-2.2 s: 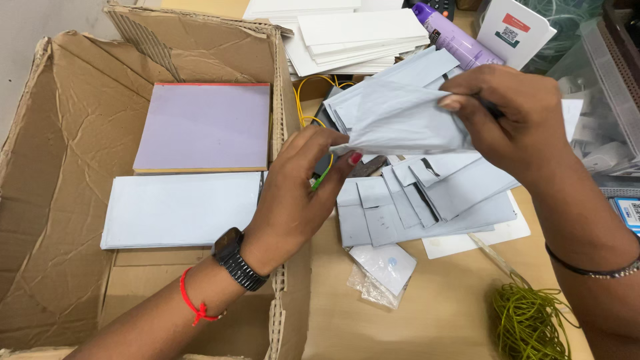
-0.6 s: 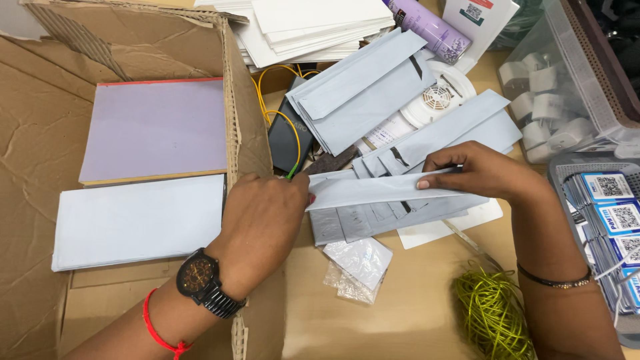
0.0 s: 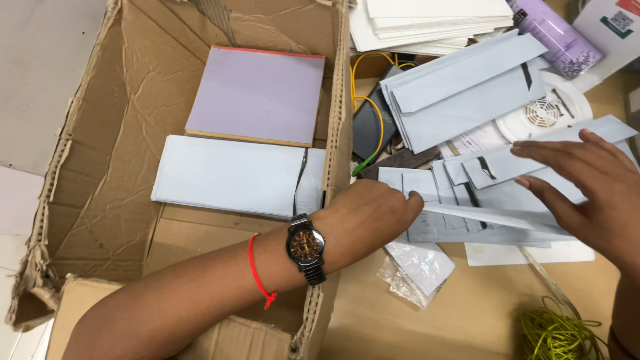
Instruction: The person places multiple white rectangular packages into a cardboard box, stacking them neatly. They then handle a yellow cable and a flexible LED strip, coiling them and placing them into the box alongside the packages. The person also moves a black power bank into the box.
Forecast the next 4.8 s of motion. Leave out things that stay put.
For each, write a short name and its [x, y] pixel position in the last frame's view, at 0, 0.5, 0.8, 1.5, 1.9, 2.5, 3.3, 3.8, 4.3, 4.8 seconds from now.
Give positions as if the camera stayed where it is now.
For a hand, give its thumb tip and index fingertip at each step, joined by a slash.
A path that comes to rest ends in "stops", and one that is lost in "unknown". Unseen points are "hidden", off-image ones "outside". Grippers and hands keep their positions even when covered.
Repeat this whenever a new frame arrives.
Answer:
pale blue-white envelope: [490, 217] [462, 202] [448, 182] [460, 79] [126, 139] [219, 189] [225, 186] [252, 178] stops
pale blue-white envelope: [540, 175] [540, 175] [540, 175] [540, 175] [540, 175] [540, 175] [540, 175] [540, 175] [544, 184] [552, 185]
left hand: [390, 215]/[395, 208] [383, 214]/[390, 204] [378, 205]/[383, 194] [236, 77]/[272, 58] outside [166, 161]/[159, 152] [236, 231]/[201, 152] [255, 170]/[242, 125] [440, 239]/[434, 212] [423, 239]/[422, 211]
right hand: [517, 179]/[518, 146] [479, 215]/[452, 196] [471, 191]/[463, 180] [502, 122]/[506, 97] [245, 151]/[236, 105] [292, 182]/[263, 168] [280, 198]/[302, 185] [425, 144]/[422, 129] [523, 167]/[518, 149] [529, 179]/[523, 161]

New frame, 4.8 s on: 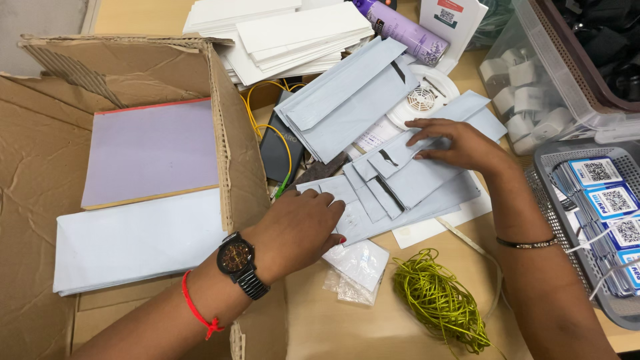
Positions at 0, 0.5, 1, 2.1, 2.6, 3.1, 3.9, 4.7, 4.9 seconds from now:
pale blue-white envelope: [432, 162] [397, 171] [409, 165] [390, 184] [409, 165] [18, 156] [141, 246] [148, 233] [136, 243]
left hand: [340, 243]/[333, 217] [375, 224]/[351, 149] [327, 186]/[321, 180] [321, 197]/[330, 189] [317, 187]/[332, 172] unknown
right hand: [420, 160]/[411, 146] [415, 144]/[411, 137] [464, 164]/[468, 154] [397, 188]/[382, 174] [474, 158]/[462, 145] [280, 138]/[280, 116] [231, 196]/[227, 197] [208, 156]/[204, 134] [368, 144]/[357, 116]

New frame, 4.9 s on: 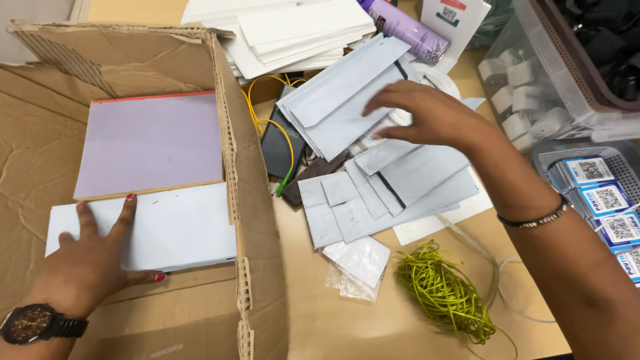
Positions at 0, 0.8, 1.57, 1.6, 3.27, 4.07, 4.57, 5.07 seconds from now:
pale blue-white envelope with black stripe: [428, 163] [401, 151] [367, 182] [366, 182] outside [151, 237] [156, 231] [137, 235]
left hand: [162, 278]/[130, 198] [321, 201]/[316, 149] [304, 185]/[310, 131] [304, 187]/[318, 139] outside [96, 228]/[46, 197] [160, 277]/[95, 206] [232, 179]/[194, 126]
right hand: [375, 140]/[365, 112] [418, 156]/[406, 143] [400, 176]/[415, 179] [400, 177]/[418, 181] [161, 167]/[165, 145] [217, 202]/[223, 186] [130, 181]/[143, 164] [369, 92]/[349, 65]

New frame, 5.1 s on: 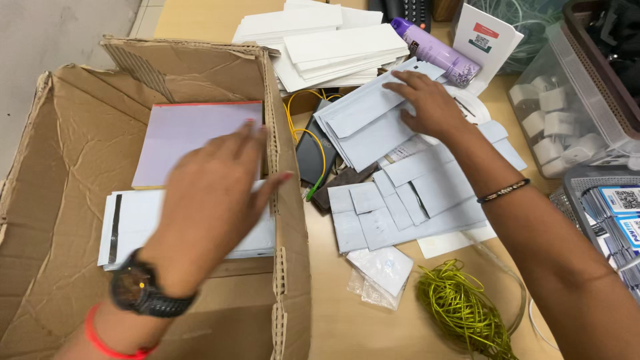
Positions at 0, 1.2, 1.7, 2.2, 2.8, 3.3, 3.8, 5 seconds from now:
pale blue-white envelope with black stripe: [385, 115] [429, 181] [427, 189] [428, 189] [446, 193] [432, 200] [141, 146] [192, 232]
left hand: [282, 182]/[255, 133] [363, 180]/[361, 171] [363, 193]/[357, 179] [377, 208]/[405, 171] [351, 209]/[375, 189] [356, 203]/[369, 197] outside [205, 275]/[163, 204]
right hand: [405, 113]/[388, 88] [498, 170]/[488, 154] [485, 189]/[494, 188] [476, 181]/[486, 180] [429, 220]/[395, 190] [502, 215]/[487, 197] [317, 147]/[320, 114] [266, 196]/[261, 187]

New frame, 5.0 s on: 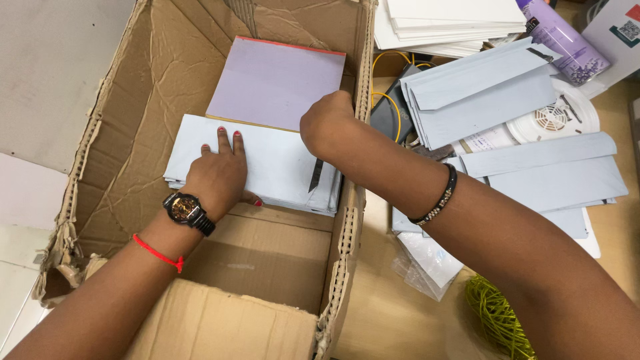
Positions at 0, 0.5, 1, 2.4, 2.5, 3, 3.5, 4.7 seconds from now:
pale blue-white envelope: [482, 95] [464, 95] [483, 100] [533, 205] [520, 206] [496, 204] [511, 215] [443, 42]
left hand: [258, 210]/[233, 132] [312, 145]/[289, 80] [473, 158]/[488, 61] [467, 186]/[460, 171] [472, 189]/[467, 172] [506, 168]/[520, 135] [479, 213]/[495, 202] [332, 21]/outside
right hand: [333, 147]/[328, 137] [507, 76]/[498, 43] [556, 76]/[555, 72] outside [624, 226]/outside [567, 228]/[556, 209] [567, 236]/[561, 220] [634, 123]/outside

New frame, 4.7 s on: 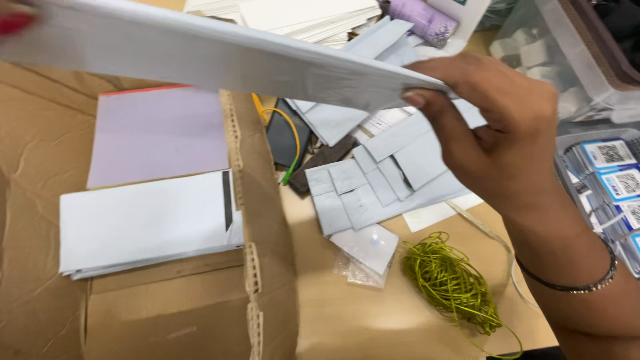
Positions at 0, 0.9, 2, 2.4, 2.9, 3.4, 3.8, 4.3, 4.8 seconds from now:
pale blue-white envelope: [230, 55] [136, 228] [140, 212] stops
pale blue-white envelope: [355, 78] [355, 78] [340, 85] [349, 75] [406, 133] [403, 174] [392, 184] [419, 159] [398, 175]
left hand: [102, 61]/[94, 33] [83, 206]/[68, 193] [295, 147]/[289, 121] [314, 141]/[325, 84] [332, 161]/[336, 149] [353, 180]/[333, 175] [337, 180]/[319, 173] [352, 177]/[354, 173] [341, 176]/[344, 174]
right hand: [411, 87]/[416, 75] [228, 184]/[233, 185] [357, 69]/[343, 53] [397, 61]/[388, 57] [444, 140]/[438, 127] [438, 162]/[451, 161] [433, 167]/[472, 174] [443, 119]/[465, 131] [447, 164]/[439, 161]

